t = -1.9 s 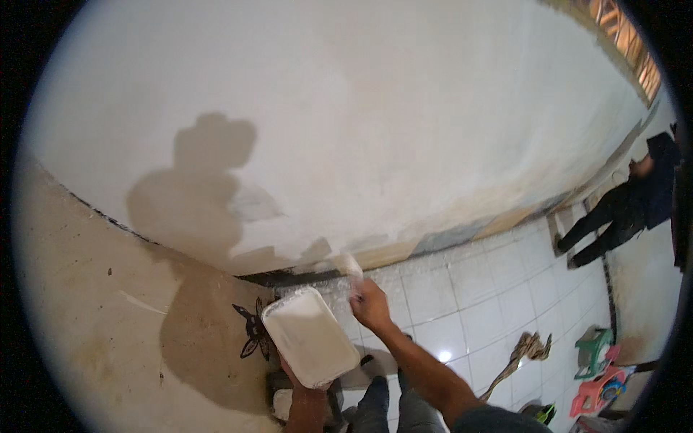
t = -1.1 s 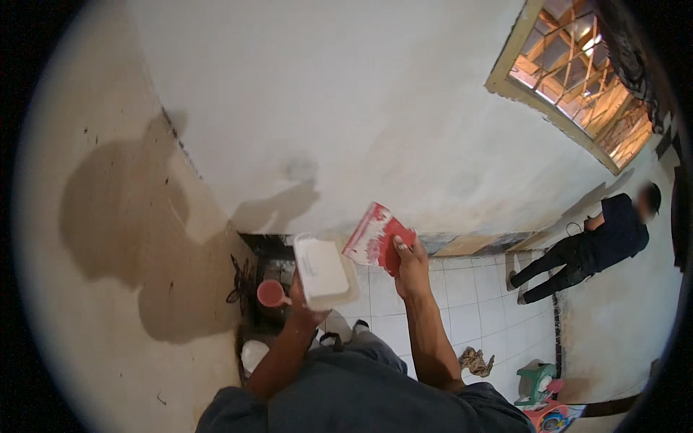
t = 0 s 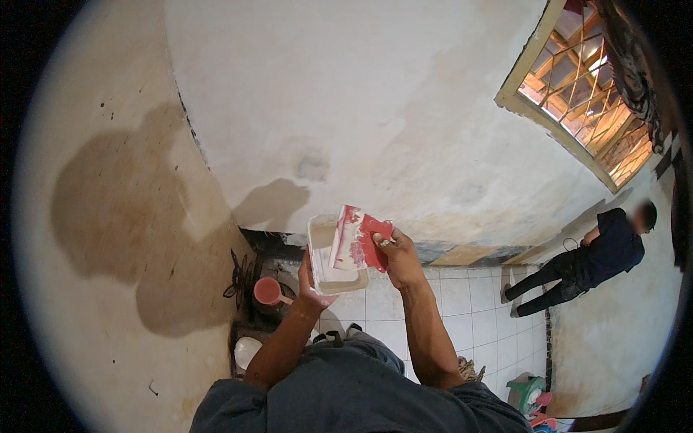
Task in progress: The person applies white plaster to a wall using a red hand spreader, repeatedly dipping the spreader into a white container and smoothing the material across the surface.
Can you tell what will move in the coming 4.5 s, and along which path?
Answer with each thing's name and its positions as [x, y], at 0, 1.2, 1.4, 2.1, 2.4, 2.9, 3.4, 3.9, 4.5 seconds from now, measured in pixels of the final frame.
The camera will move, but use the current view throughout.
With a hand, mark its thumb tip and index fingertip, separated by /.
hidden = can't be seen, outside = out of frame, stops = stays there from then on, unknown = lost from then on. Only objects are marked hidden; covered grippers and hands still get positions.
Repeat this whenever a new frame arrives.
red plastic hand spreader: [360, 240] [408, 82] [435, 68] [418, 84] [469, 65] [399, 124] [465, 2] [377, 181] [412, 287]
white rectangular plaster container: [336, 257] [277, 257] [278, 262] [271, 269] [276, 271] [284, 268] [294, 265] [302, 265] [326, 265]
left hand: [309, 248]/[333, 238] [248, 263]/[275, 244] [250, 264]/[272, 246] [241, 274]/[270, 254] [246, 270]/[272, 250] [255, 268]/[283, 250] [268, 265]/[288, 248] [278, 265]/[299, 248] [313, 249]/[331, 236]
right hand: [377, 234]/[372, 231] [424, 78]/[424, 79] [446, 85]/[442, 78] [430, 80]/[427, 81] [462, 68]/[466, 66] [380, 141]/[386, 132] [460, 20]/[474, 22] [368, 198]/[370, 187] [414, 286]/[418, 289]

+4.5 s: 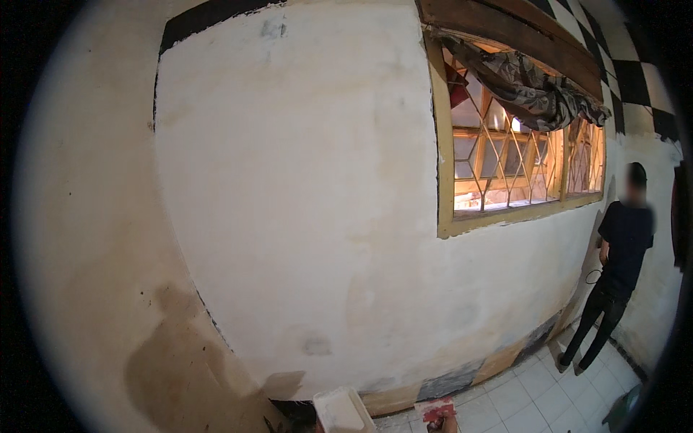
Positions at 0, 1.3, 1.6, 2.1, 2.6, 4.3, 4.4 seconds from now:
red plastic hand spreader: [435, 412] [445, 378] [447, 380] [448, 382] [454, 381] [410, 364] [408, 365]
white rectangular plaster container: [344, 415] [431, 389] [436, 390] [447, 388] [433, 398] [317, 421] [315, 422]
left hand: [329, 405]/[345, 392] [417, 395]/[423, 381] [417, 394]/[427, 380] [426, 390]/[437, 377] [411, 403]/[427, 386] [291, 424]/[312, 412] [290, 425]/[310, 413]
right hand: [437, 411]/[442, 412] [450, 359]/[454, 365] [452, 365]/[457, 369] [454, 367]/[455, 373] [464, 368]/[460, 373] [412, 369]/[410, 367] [411, 365]/[409, 364]

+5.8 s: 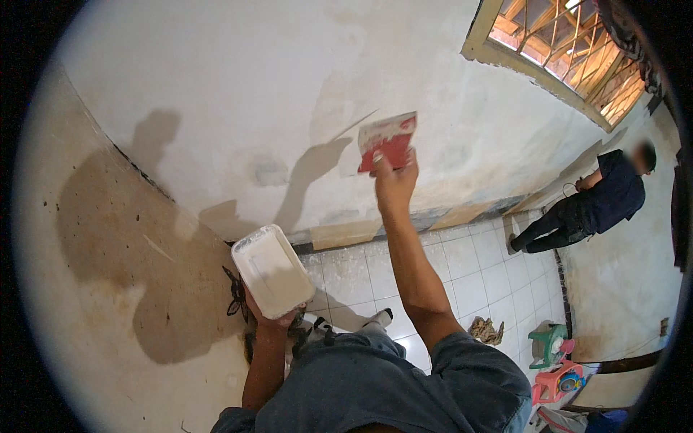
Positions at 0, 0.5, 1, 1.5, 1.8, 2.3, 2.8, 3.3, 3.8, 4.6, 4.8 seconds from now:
red plastic hand spreader: [387, 142] [357, 163] [421, 50] [367, 163] [451, 14] [347, 160] [361, 187] [348, 220] [319, 260] [336, 247] [333, 249]
white rectangular plaster container: [272, 272] [268, 273] [272, 269] [272, 272] [270, 270] [273, 269] [279, 269] [300, 263] [312, 263] [307, 257] [304, 263]
left hand: [244, 283]/[263, 261] [239, 284]/[262, 259] [241, 280]/[264, 255] [240, 281]/[264, 255] [240, 279]/[266, 254] [242, 279]/[266, 256] [251, 280]/[270, 260] [269, 264]/[291, 249] [282, 257]/[305, 245] [281, 257]/[304, 240] [275, 264]/[296, 244]
right hand: [379, 148]/[386, 143] [349, 181]/[352, 170] [412, 71]/[421, 65] [373, 178]/[373, 170] [448, 32]/[449, 10] [357, 178]/[349, 159] [355, 203]/[350, 189] [363, 214]/[360, 217] [324, 250]/[322, 251] [351, 243]/[344, 241] [352, 253]/[347, 249]

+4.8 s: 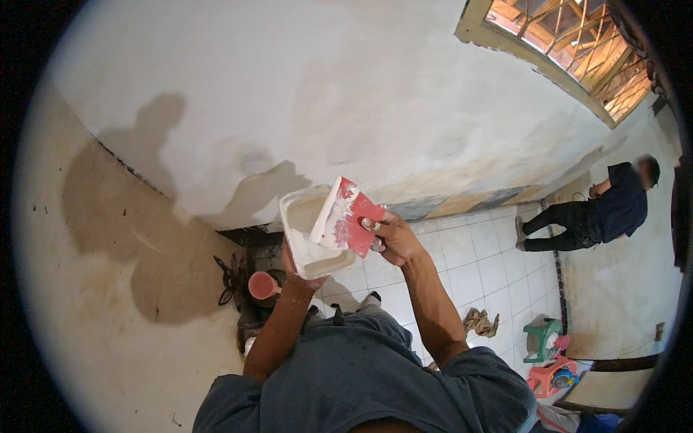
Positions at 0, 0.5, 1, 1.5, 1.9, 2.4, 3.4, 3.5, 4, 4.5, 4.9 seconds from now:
red plastic hand spreader: [346, 218] [353, 214] [353, 190] [368, 195] [347, 172] [367, 208] [369, 185] [321, 177] [355, 209] [347, 179] [387, 189]
white rectangular plaster container: [315, 233] [271, 271] [246, 285] stops
left hand: [285, 234]/[307, 214] [242, 275]/[261, 256] [221, 297]/[235, 277] [220, 294]/[236, 273] [221, 293]/[238, 273] [221, 300]/[235, 277] [218, 300]/[243, 280] [221, 304]/[243, 278] [218, 297]/[241, 268] [224, 297]/[247, 269] [217, 299]/[243, 270]
right hand: [365, 222]/[360, 219] [365, 222]/[365, 222] [361, 181]/[360, 184] [376, 203]/[375, 199] [362, 166]/[353, 167] [372, 210]/[370, 206] [352, 195]/[358, 192] [316, 184]/[322, 181] [351, 213]/[352, 211] [345, 186]/[351, 181] [387, 189]/[389, 185]

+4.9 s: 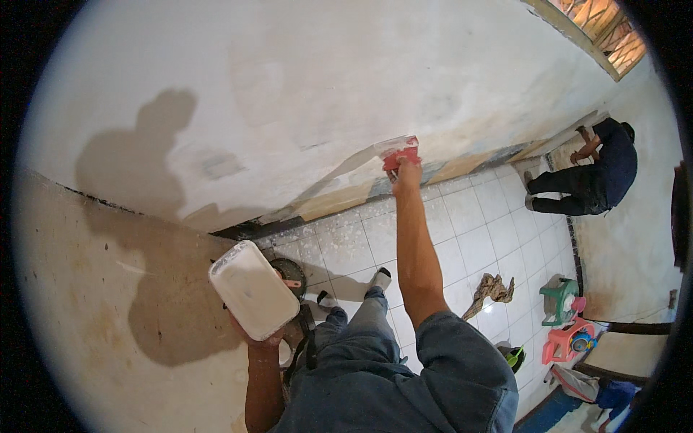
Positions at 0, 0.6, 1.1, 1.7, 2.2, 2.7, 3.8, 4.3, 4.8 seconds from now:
red plastic hand spreader: [398, 154] [329, 176] [295, 153] [357, 143] [389, 151] [323, 163] [389, 160] [295, 179] [257, 250]
white rectangular plaster container: [253, 290] [253, 290] [245, 305] [250, 299] [254, 286] [254, 285] [256, 282] [256, 281] [262, 280]
left hand: [226, 306]/[250, 269] [228, 307]/[244, 272] [221, 320]/[233, 287] [221, 308]/[237, 275] [227, 299]/[255, 268] [224, 299]/[262, 269] [229, 292]/[245, 270] [228, 295]/[245, 274] [233, 280]/[250, 257]
right hand: [399, 154]/[401, 149] [328, 184]/[330, 174] [294, 164]/[299, 159] [345, 147]/[352, 144] [393, 140]/[386, 144] [318, 174]/[323, 170] [385, 156]/[386, 155] [307, 188]/[314, 175] [267, 232]/[277, 225]

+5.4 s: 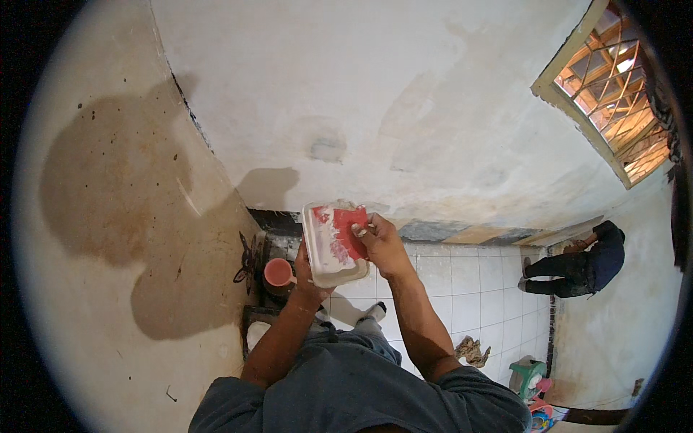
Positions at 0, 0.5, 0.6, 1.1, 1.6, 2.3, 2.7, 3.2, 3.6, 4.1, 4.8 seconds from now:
red plastic hand spreader: [341, 233] [369, 205] [374, 199] [384, 169] [388, 174] [429, 151] [394, 160] [369, 231] [372, 216] [357, 237] [342, 243]
white rectangular plaster container: [335, 245] [321, 234] [316, 233] [278, 250] [285, 251] [281, 257] [283, 259] [293, 258] [331, 246] [346, 239] [341, 246]
left hand: [306, 234]/[331, 221] [290, 234]/[311, 219] [285, 236]/[306, 219] [249, 257]/[268, 240] [253, 266]/[273, 240] [257, 266]/[279, 246] [255, 259]/[285, 238] [263, 258]/[292, 242] [303, 240]/[325, 227] [321, 232]/[342, 222] [314, 234]/[338, 226]
right hand: [355, 225]/[353, 226] [383, 216]/[380, 210] [384, 213]/[382, 208] [389, 164]/[387, 161] [395, 183]/[392, 177] [427, 162]/[427, 158] [375, 176]/[380, 172] [366, 236]/[368, 229] [397, 215]/[393, 215] [368, 223]/[371, 228] [355, 228]/[353, 232]

